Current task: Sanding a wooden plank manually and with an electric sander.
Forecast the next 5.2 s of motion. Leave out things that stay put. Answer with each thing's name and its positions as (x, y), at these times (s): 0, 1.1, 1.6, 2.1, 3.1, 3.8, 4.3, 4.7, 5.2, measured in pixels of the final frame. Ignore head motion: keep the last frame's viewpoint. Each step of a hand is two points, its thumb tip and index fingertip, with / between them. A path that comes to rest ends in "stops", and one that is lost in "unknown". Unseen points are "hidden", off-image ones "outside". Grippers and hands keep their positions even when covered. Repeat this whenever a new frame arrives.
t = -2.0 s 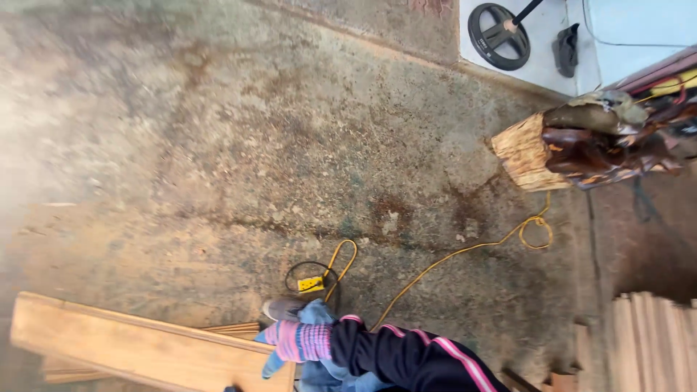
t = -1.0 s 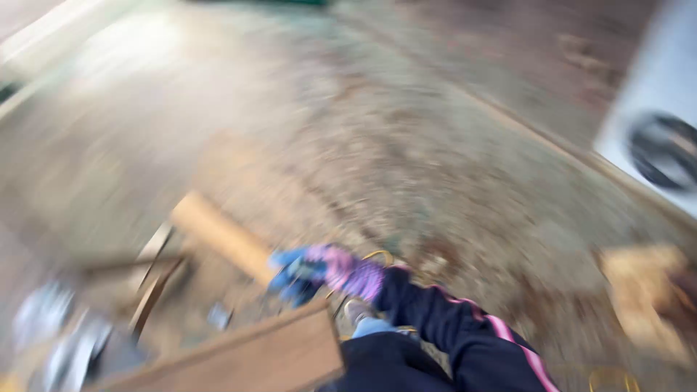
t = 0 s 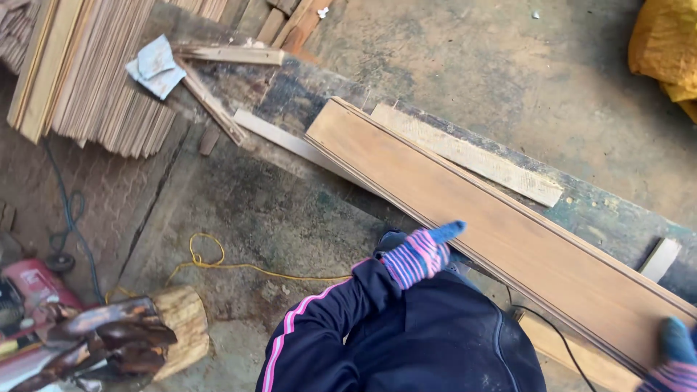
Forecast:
grooved wooden plank: (501, 234) (389, 196) (381, 210) (416, 189) (325, 151) (337, 147) (341, 149) (337, 147) (333, 149)
teal electric sander: outside outside outside outside (499, 228) (467, 193) (466, 191) (462, 190) (450, 195)
left hand: (452, 217)/(429, 237) (400, 193)/(382, 151) (395, 205)/(377, 170) (434, 183)/(396, 157) (369, 131)/(340, 103) (370, 132)/(341, 102) (370, 132)/(340, 103) (372, 132)/(341, 102) (378, 135)/(346, 107)

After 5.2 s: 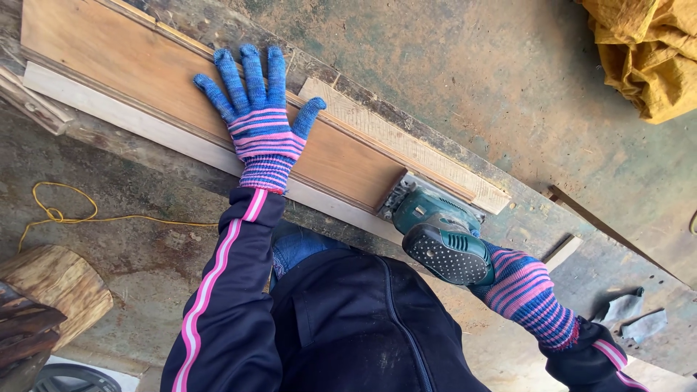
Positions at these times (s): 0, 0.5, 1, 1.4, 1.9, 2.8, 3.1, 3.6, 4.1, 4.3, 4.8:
grooved wooden plank: (251, 118) (284, 132) (300, 134) (310, 137) (318, 141) (343, 151) (341, 154) (335, 155) (333, 161) (335, 154) (334, 143)
teal electric sander: (438, 229) (438, 228) (435, 222) (430, 219) (431, 214) (423, 205) (410, 200) (389, 181) (366, 174) (357, 169) (478, 212)
left hand: (322, 102)/(271, 47) (345, 119)/(297, 69) (366, 126)/(322, 76) (370, 130)/(336, 87) (316, 143)/(237, 78) (284, 128)/(258, 87) (283, 128)/(260, 89) (281, 129)/(260, 88) (272, 127)/(244, 88) (270, 122)/(244, 87) (264, 116)/(225, 70)
right hand: (462, 282)/(470, 255) (461, 280)/(469, 249) (458, 276)/(472, 252) (458, 274)/(470, 255) (455, 270)/(469, 245) (452, 261)/(458, 229) (434, 255)/(444, 227) (414, 239)/(426, 214) (390, 229)/(399, 199) (378, 220)/(386, 193) (471, 271)/(480, 242)

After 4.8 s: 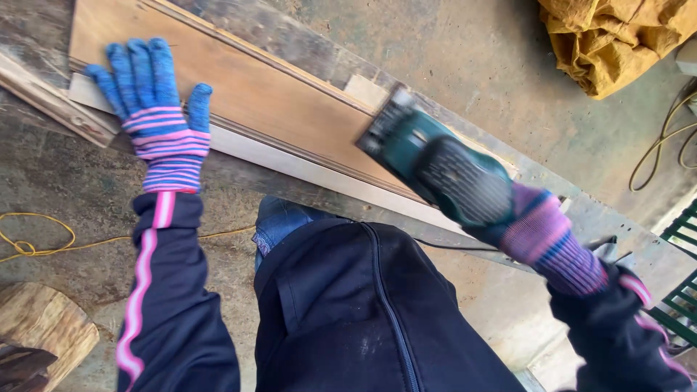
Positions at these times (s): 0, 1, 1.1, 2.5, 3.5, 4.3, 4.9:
grooved wooden plank: (289, 112) (342, 68) (346, 67) (318, 67) (318, 77) (340, 86) (407, 122)
teal electric sander: (441, 163) (475, 188) (477, 187) (470, 188) (465, 176) (455, 174) (466, 176)
left hand: (208, 90)/(154, 41) (304, 56)/outside (306, 54)/outside (316, 50)/outside (328, 64)/(283, 8) (368, 78)/(330, 25) (380, 106)/(357, 64)
right hand: (440, 222)/(446, 194) (518, 227)/(513, 204) (518, 225)/(512, 200) (506, 227)/(507, 204) (498, 217)/(496, 192) (488, 220)/(492, 198) (503, 215)/(501, 195)

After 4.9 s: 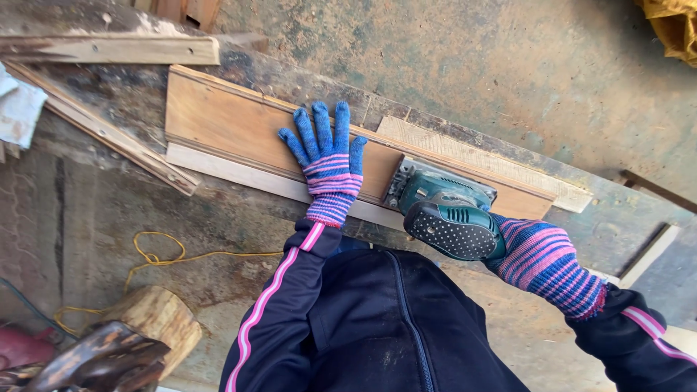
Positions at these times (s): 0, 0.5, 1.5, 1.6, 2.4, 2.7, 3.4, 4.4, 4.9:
grooved wooden plank: (365, 163) (404, 165) (384, 171) (388, 172) (407, 190) (407, 190) (439, 206) (454, 171) (391, 147)
teal electric sander: (446, 211) (454, 208) (417, 188) (411, 186) (386, 173) (378, 170) (355, 163) (273, 122) (528, 182)
left hand: (363, 140)/(339, 103) (301, 158)/(275, 133) (310, 173)/(293, 165) (311, 173)/(297, 178) (356, 225)/(350, 216) (417, 252)/(432, 229) (425, 238)/(408, 216) (441, 213)/(403, 230) (379, 190)/(369, 163)
right hand: (478, 256)/(484, 234) (480, 250)/(486, 229) (445, 237)/(454, 211) (443, 234)/(452, 210) (414, 223)/(427, 199) (405, 223)/(425, 198) (384, 219)/(400, 192) (316, 174)/(330, 149) (540, 263)/(564, 224)

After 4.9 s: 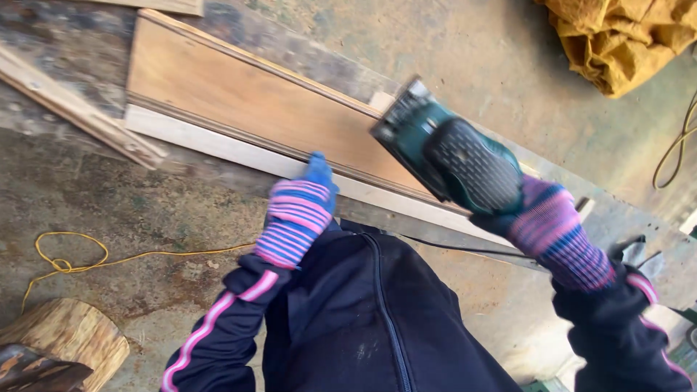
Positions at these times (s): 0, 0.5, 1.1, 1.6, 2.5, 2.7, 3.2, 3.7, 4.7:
grooved wooden plank: (332, 131) (293, 114) (316, 120) (320, 117) (320, 119) (325, 117) (339, 124) (346, 125) (358, 138)
teal electric sander: (452, 152) (493, 215) (487, 200) (489, 195) (487, 194) (485, 192) (489, 193) (478, 192) (435, 173)
left hand: (324, 181)/(311, 155) (315, 98)/(266, 49) (314, 105)/(263, 59) (314, 104)/(263, 57) (318, 104)/(264, 59) (319, 105)/(269, 61) (335, 105)/(287, 64) (344, 106)/(297, 64) (308, 122)/(272, 88)
right hand: (472, 218)/(485, 184) (517, 257)/(526, 236) (522, 233)/(515, 206) (526, 229)/(517, 195) (524, 229)/(521, 204) (522, 229)/(523, 206) (516, 226)/(516, 208) (510, 229)/(511, 207) (468, 214)/(472, 189)

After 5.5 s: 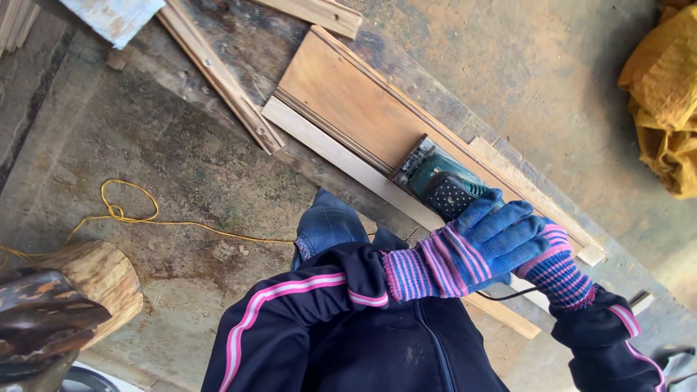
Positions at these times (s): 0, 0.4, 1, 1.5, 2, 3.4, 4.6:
grooved wooden plank: (419, 152) (419, 152) (436, 187) (431, 189) (439, 172) (467, 146) (420, 100)
teal electric sander: (441, 183) (452, 182) (431, 163) (396, 134) (360, 83) (625, 233) (600, 202)
left hand: (513, 269)/(546, 244) (342, 170)/(315, 123) (318, 127)/(301, 105) (308, 135)/(299, 121) (294, 145)/(284, 131) (447, 215)/(464, 160) (383, 198)/(385, 159)
right hand: (498, 253)/(500, 237) (476, 238)/(490, 218) (448, 221)/(462, 199) (412, 193)/(428, 170) (384, 135)/(400, 113) (641, 260)/(640, 258) (613, 252)/(655, 257)

